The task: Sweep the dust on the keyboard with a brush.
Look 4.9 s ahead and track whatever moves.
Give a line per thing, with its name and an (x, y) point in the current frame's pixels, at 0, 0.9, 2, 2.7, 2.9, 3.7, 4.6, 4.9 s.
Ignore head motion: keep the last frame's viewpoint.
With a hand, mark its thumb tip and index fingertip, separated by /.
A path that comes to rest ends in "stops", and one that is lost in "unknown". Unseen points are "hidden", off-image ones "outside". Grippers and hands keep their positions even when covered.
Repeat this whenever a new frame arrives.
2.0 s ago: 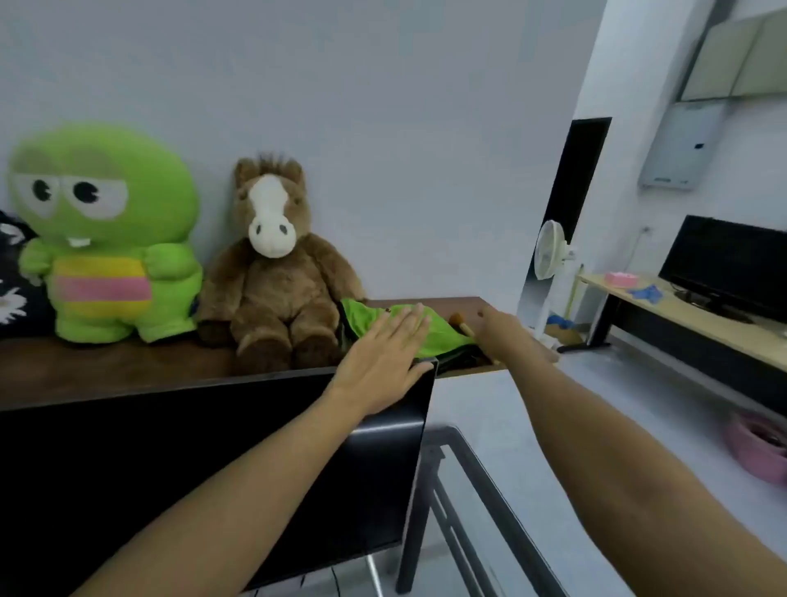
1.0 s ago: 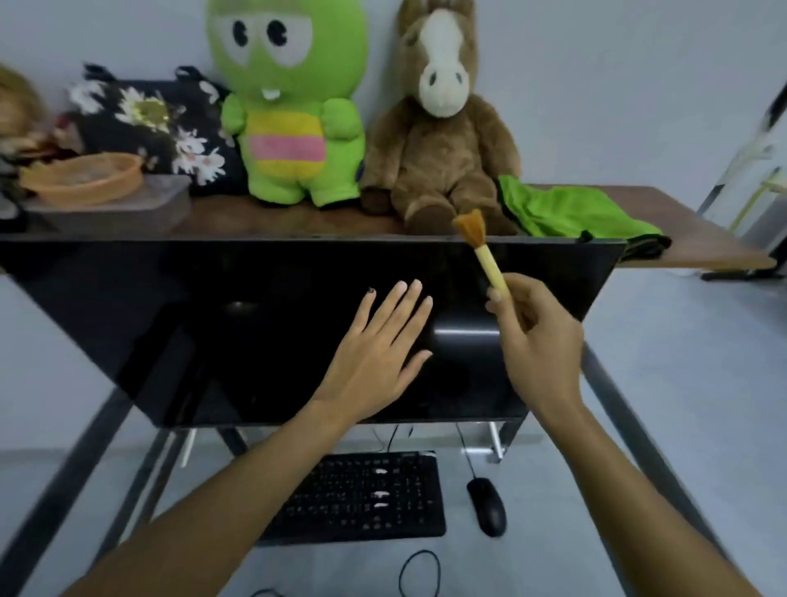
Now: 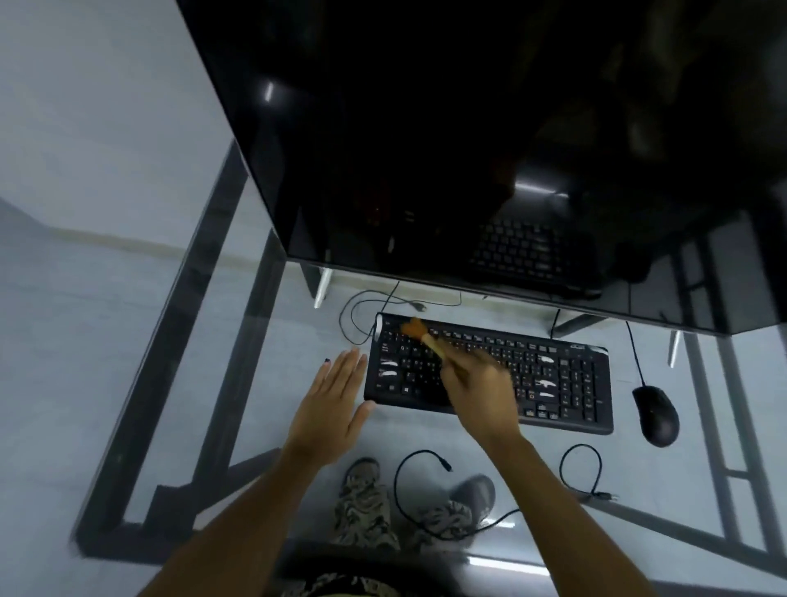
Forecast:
small brush with yellow handle: (433, 345) (454, 326) (451, 352) (415, 414) (432, 408) (518, 401) (481, 349) (486, 352)
right hand: (449, 361)/(437, 331) (472, 333)/(463, 326) (445, 353)/(433, 349) (406, 415)/(394, 405) (431, 410)/(416, 401) (520, 401)/(505, 389) (472, 345)/(462, 342) (477, 348)/(466, 353)

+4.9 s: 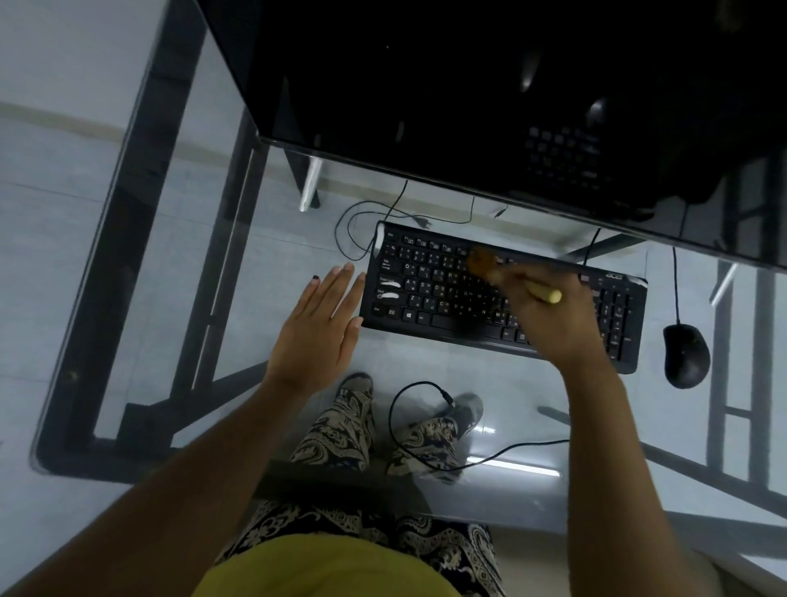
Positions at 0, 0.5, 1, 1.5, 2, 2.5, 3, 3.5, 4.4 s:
small brush with yellow handle: (514, 277) (528, 335) (535, 338) (495, 321) (447, 352) (505, 314) (531, 387) (551, 284) (606, 337)
left hand: (355, 316)/(357, 276) (355, 316)/(359, 276) (354, 316)/(358, 277) (355, 315)/(357, 275) (355, 316)/(357, 276) (356, 316)/(358, 276) (361, 312)/(355, 266) (472, 345)/(471, 315) (487, 349)/(478, 314)
right hand: (503, 272)/(488, 277) (526, 318)/(507, 331) (532, 336)/(514, 346) (498, 312)/(475, 311) (441, 352)/(422, 352) (503, 312)/(485, 304) (528, 369)/(514, 379) (560, 276)/(541, 272) (605, 334)/(582, 336)

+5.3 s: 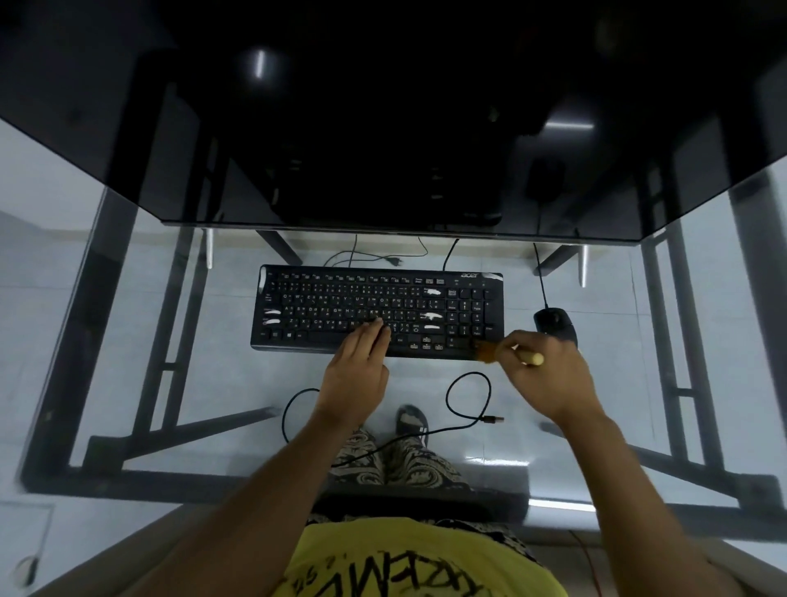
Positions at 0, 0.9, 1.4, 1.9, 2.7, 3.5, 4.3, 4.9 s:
small brush with yellow handle: (509, 354) (545, 336) (536, 315) (502, 278) (490, 286) (520, 299) (522, 357) (429, 378)
left hand: (380, 363)/(380, 337) (390, 361)/(387, 334) (391, 361)/(389, 335) (390, 363)/(387, 332) (390, 363)/(388, 331) (389, 363)/(387, 331) (366, 380)/(366, 349) (289, 370)/(279, 335)
right hand: (506, 350)/(497, 353) (546, 337)/(530, 328) (539, 318)/(520, 313) (497, 288)/(483, 277) (489, 281)/(475, 291) (521, 304)/(507, 299) (517, 358)/(502, 350) (427, 376)/(414, 366)

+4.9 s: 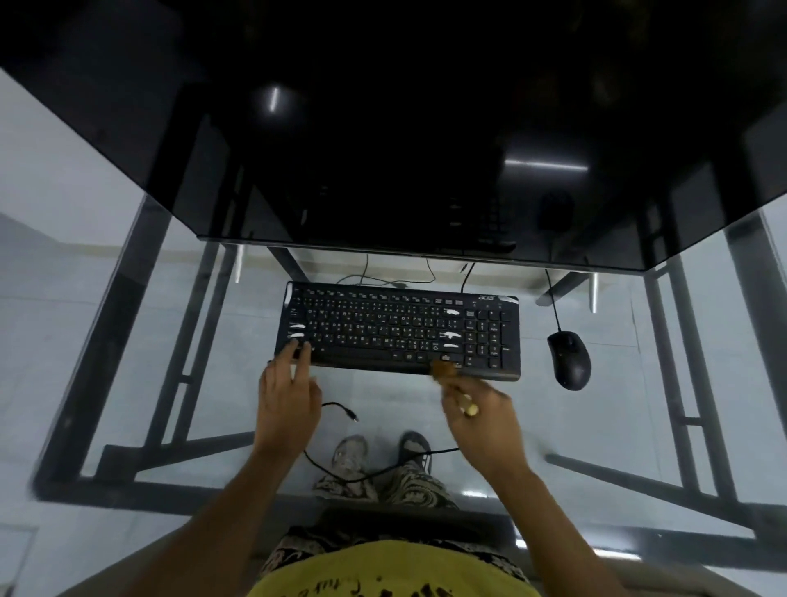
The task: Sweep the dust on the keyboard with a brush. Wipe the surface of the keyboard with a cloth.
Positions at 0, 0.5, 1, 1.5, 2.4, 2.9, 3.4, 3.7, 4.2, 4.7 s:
small brush with yellow handle: (455, 390) (379, 350) (347, 345) (401, 296) (672, 416) (668, 429) (674, 438) stops
left hand: (310, 383)/(302, 348) (269, 372)/(270, 349) (264, 361)/(268, 335) (276, 346)/(281, 317) (539, 386)/(566, 359) (644, 417)/(652, 376) outside outside outside unknown
right hand: (449, 391)/(436, 381) (371, 355)/(367, 342) (350, 347)/(329, 340) (397, 295)/(388, 291) (653, 440)/(666, 414) (662, 479)/(675, 427) outside outside outside unknown

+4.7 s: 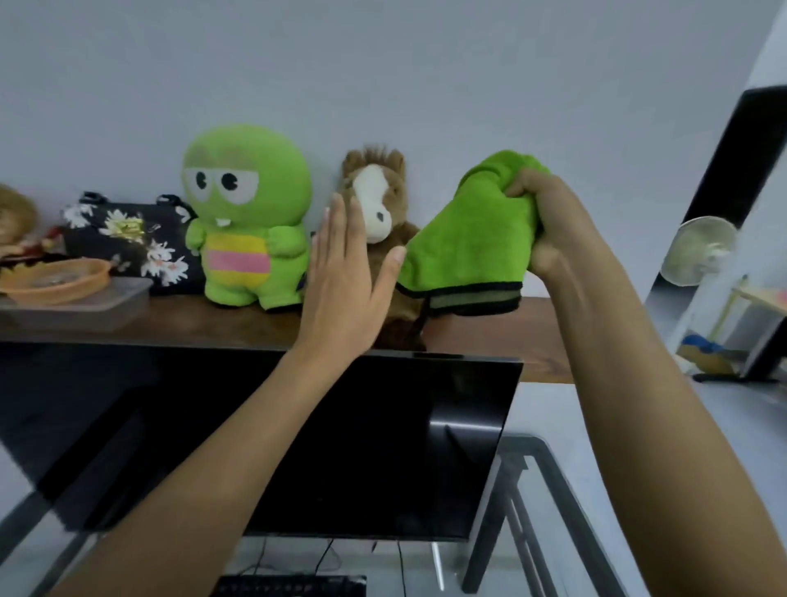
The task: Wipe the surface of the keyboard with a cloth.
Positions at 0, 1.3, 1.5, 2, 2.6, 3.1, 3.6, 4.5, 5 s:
green cloth with black trim: (477, 240) outside outside outside outside outside outside outside outside
left hand: (400, 249)/(353, 199) outside outside outside outside outside outside outside outside
right hand: (502, 196)/(484, 181) outside/(186, 583) outside outside/(174, 566) outside/(129, 580) outside/(127, 586) outside/(148, 567) outside/(146, 591) outside

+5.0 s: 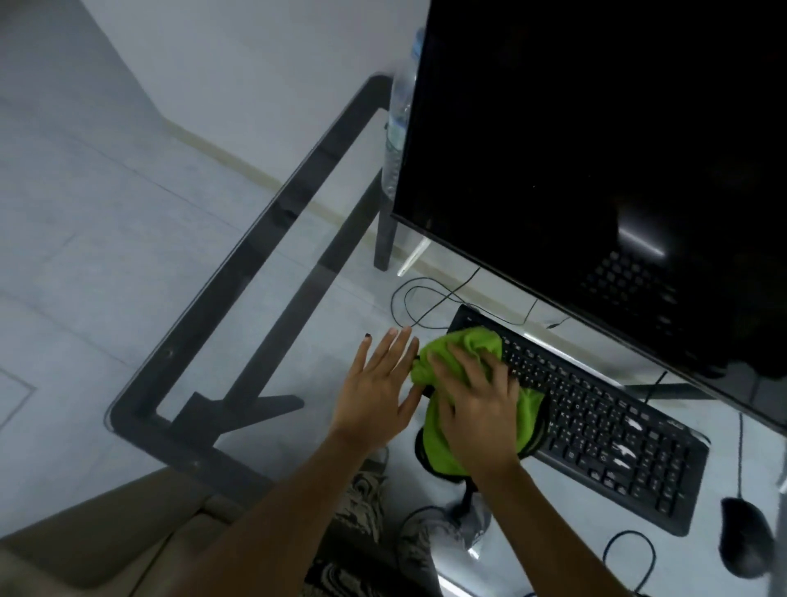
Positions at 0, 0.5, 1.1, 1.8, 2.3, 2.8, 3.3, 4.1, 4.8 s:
green cloth with black trim: (475, 400) (494, 402) (537, 415) (496, 394) (478, 363) (496, 365) (561, 399) (488, 410) (563, 451)
left hand: (420, 383)/(412, 342) (421, 380)/(413, 340) (422, 379)/(413, 340) (418, 382)/(429, 351) (428, 391)/(424, 358) (429, 392)/(429, 354) (432, 391)/(430, 348) (425, 394)/(426, 349) (412, 418)/(440, 391)
right hand: (448, 387)/(438, 356) (472, 398)/(453, 366) (512, 410)/(486, 385) (476, 387)/(454, 360) (461, 327)/(466, 305) (481, 308)/(497, 302) (537, 362)/(548, 333) (467, 414)/(436, 386) (546, 462)/(517, 431)

